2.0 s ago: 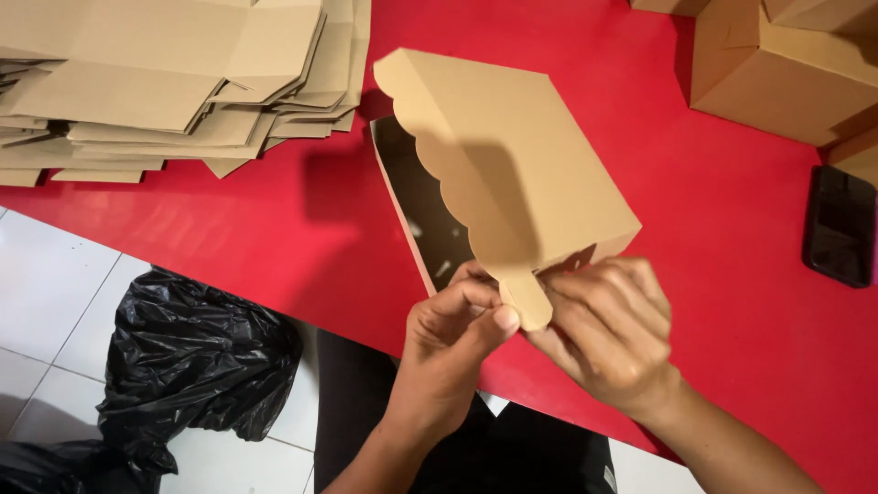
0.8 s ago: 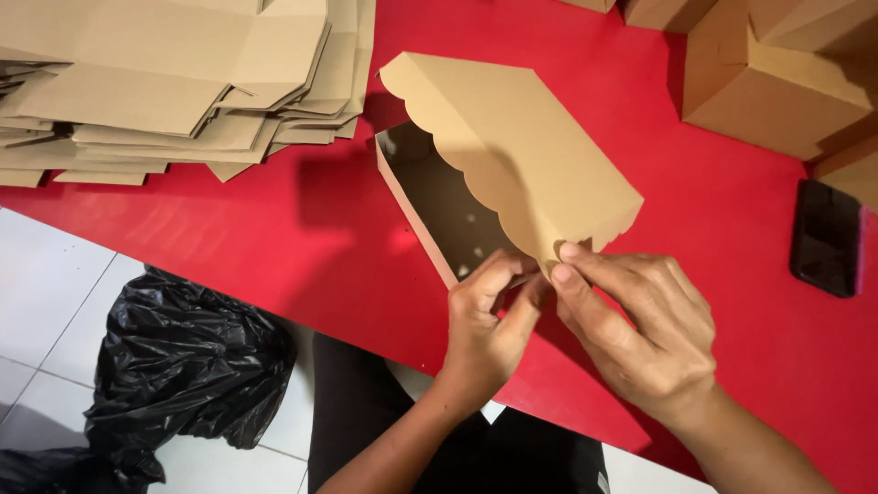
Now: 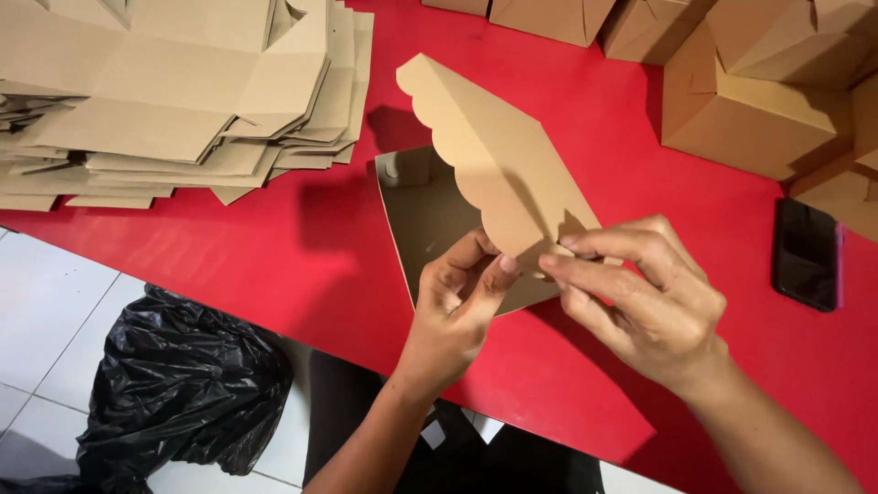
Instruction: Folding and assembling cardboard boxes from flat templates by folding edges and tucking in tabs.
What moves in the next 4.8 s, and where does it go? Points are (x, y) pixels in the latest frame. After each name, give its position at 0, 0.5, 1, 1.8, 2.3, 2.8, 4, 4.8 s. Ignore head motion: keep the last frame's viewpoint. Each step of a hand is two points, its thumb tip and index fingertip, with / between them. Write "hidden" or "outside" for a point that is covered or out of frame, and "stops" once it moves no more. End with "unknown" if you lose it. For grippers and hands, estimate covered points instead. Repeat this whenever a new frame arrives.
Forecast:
brown cardboard box with scalloped lid: (483, 188) (488, 191) (497, 186) (508, 177) (511, 176) (512, 180) (609, 198) (541, 92)
left hand: (515, 257)/(515, 279) (540, 275)/(529, 298) (516, 255)/(504, 270) (561, 254)/(566, 249) (554, 261)/(550, 258) (553, 264)/(548, 267) (586, 243)/(587, 212) (601, 317)/(618, 277)
right hand: (554, 274)/(554, 259) (562, 289)/(584, 263) (577, 262)/(589, 254) (586, 248)/(606, 248) (577, 251)/(584, 249) (571, 261)/(576, 254) (597, 312)/(632, 176) (666, 247)/(697, 195)

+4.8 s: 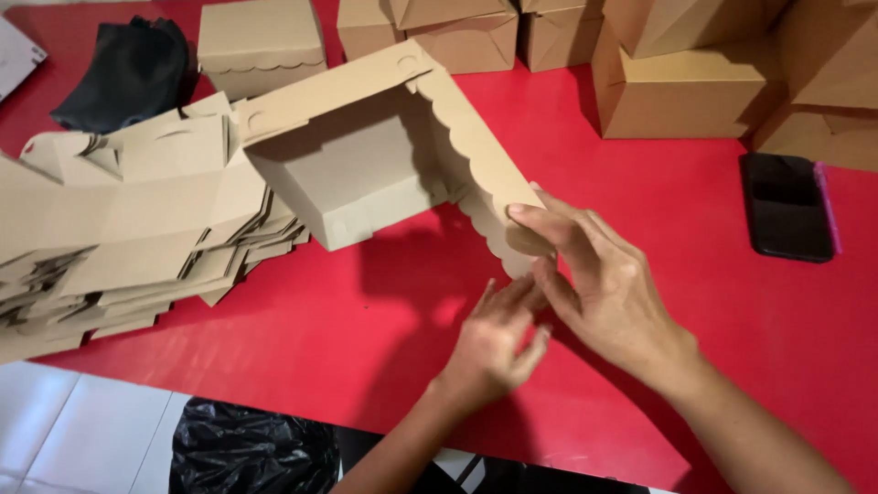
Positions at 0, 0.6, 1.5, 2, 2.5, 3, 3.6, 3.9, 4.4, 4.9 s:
brown cardboard box with scalloped lid: (398, 154) (387, 165) (420, 173) (428, 182) (426, 183) (426, 183) (429, 182) (428, 182) (436, 197) (448, 193)
left hand: (542, 329)/(546, 287) (502, 200)/(505, 231) (628, 224)/(652, 235) (651, 217)/(679, 222) (642, 222)/(660, 244) (638, 226)/(660, 242) (636, 230)/(647, 238) (658, 242)/(652, 247) (662, 250)/(664, 246) (660, 237)/(636, 278)
right hand: (535, 261)/(525, 214) (561, 292)/(545, 259) (636, 227)/(653, 182) (697, 205)/(698, 205) (683, 225)/(687, 223) (672, 231)/(685, 244) (671, 238)/(685, 245) (678, 252)/(678, 220) (653, 271)/(674, 213) (632, 301)/(692, 222)

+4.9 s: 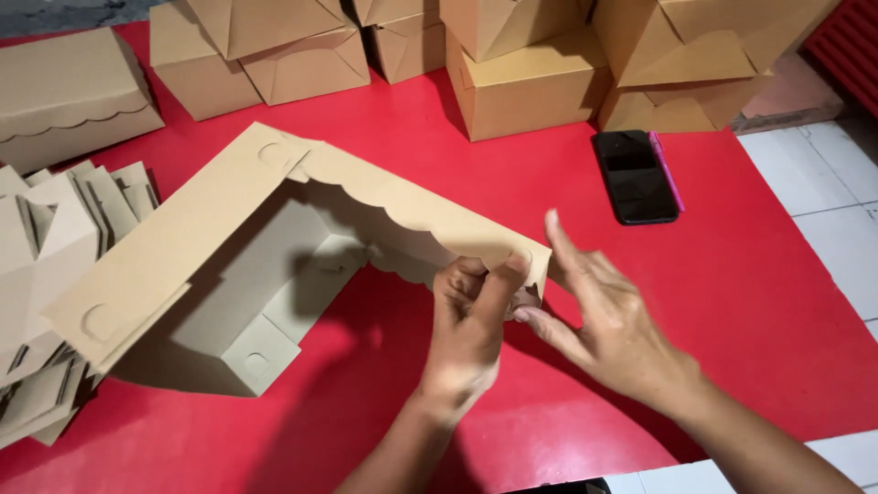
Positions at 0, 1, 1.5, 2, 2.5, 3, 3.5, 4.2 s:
brown cardboard box with scalloped lid: (295, 254) (358, 253) (397, 279) (454, 249) (433, 229) (421, 270) (415, 251) (420, 263)
left hand: (522, 255)/(510, 301) (249, 392)/(149, 349) (279, 393)/(269, 374) (349, 242)/(326, 238) (330, 237)/(312, 249) (346, 233)/(343, 229) (351, 240)/(342, 235) (320, 231)/(321, 236)
right hand: (519, 314)/(550, 229) (549, 296)/(564, 221) (504, 267)/(491, 163) (519, 232)/(577, 172) (529, 215)/(551, 231) (537, 228)/(535, 223) (541, 218)/(545, 225) (534, 219)/(535, 224)

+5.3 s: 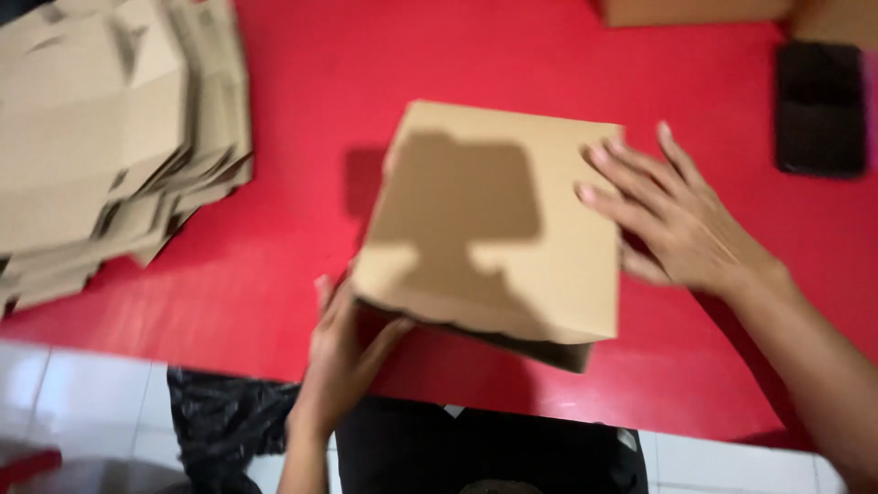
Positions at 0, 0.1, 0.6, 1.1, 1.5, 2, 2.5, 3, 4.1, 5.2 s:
brown cardboard box with scalloped lid: (491, 231) (494, 233) (490, 240) (498, 243) (493, 223) (513, 214) (521, 173) (518, 131) (490, 129) (481, 127)
left hand: (406, 323)/(376, 267) (408, 313)/(377, 256) (366, 276)/(380, 251) (395, 259)/(400, 259) (390, 245)/(402, 236) (388, 240)/(353, 199) (561, 267)/(584, 251) (552, 229)/(592, 185) (394, 226)/(377, 196) (399, 190)/(407, 189)
right hand: (609, 239)/(584, 191) (605, 298)/(566, 240) (584, 367)/(564, 284) (602, 362)/(573, 286) (564, 354)/(539, 275) (580, 338)/(562, 270) (567, 315)/(610, 235) (563, 263)/(607, 228) (504, 244)/(507, 200) (482, 219)/(459, 174)

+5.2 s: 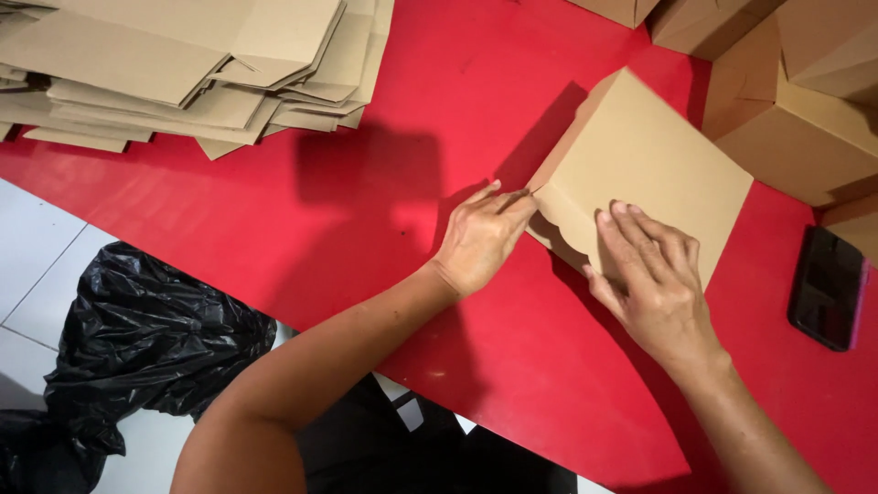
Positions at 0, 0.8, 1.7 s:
brown cardboard box with scalloped lid: (638, 185) (660, 195) (605, 244)
left hand: (518, 205)/(528, 207) (607, 202)/(620, 157) (560, 125)/(521, 101)
right hand: (589, 262)/(609, 217) (641, 261)/(667, 205) (699, 255)/(691, 224)

